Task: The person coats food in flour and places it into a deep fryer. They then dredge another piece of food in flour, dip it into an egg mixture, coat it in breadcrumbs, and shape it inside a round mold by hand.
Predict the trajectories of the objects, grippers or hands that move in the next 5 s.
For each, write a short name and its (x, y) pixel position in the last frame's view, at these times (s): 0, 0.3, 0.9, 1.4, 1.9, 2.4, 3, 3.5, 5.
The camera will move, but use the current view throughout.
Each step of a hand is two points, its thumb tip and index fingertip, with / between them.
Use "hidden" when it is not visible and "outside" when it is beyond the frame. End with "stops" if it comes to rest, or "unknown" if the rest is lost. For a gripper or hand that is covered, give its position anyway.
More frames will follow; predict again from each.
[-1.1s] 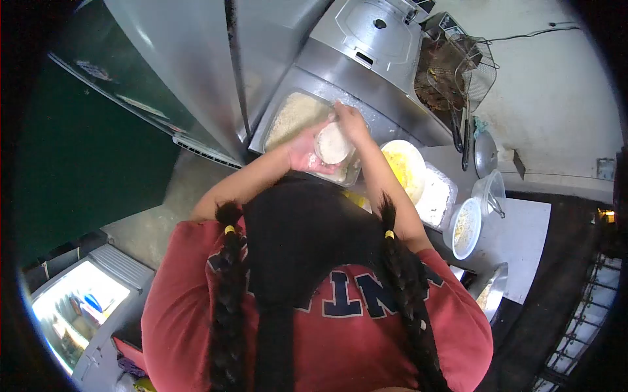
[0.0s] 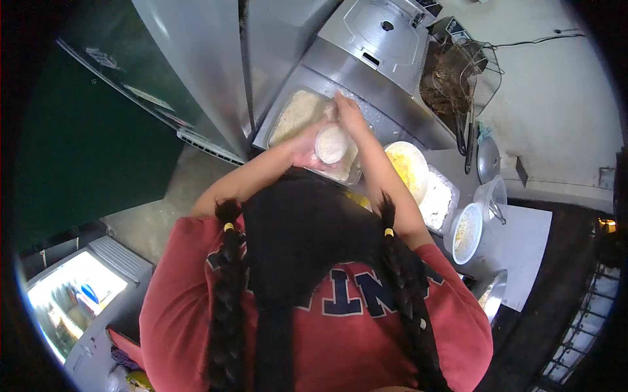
round mold with breaded patty: (331, 144) (331, 143) (335, 138) (335, 136) (335, 137) (335, 138) (333, 137) (341, 135) (341, 141)
left hand: (322, 112)/(346, 138) (323, 108)/(348, 139) (325, 105)/(350, 126) (327, 101)/(351, 123) (324, 100)/(352, 125) (326, 102)/(352, 127) (322, 101)/(347, 119) (334, 105)/(354, 135) (329, 104)/(358, 130)
right hand: (336, 88)/(330, 107) (337, 94)/(331, 113) (345, 92)/(337, 106) (337, 92)/(334, 107) (342, 94)/(334, 110) (340, 98)/(332, 113) (343, 98)/(336, 114) (353, 94)/(345, 109) (347, 95)/(339, 112)

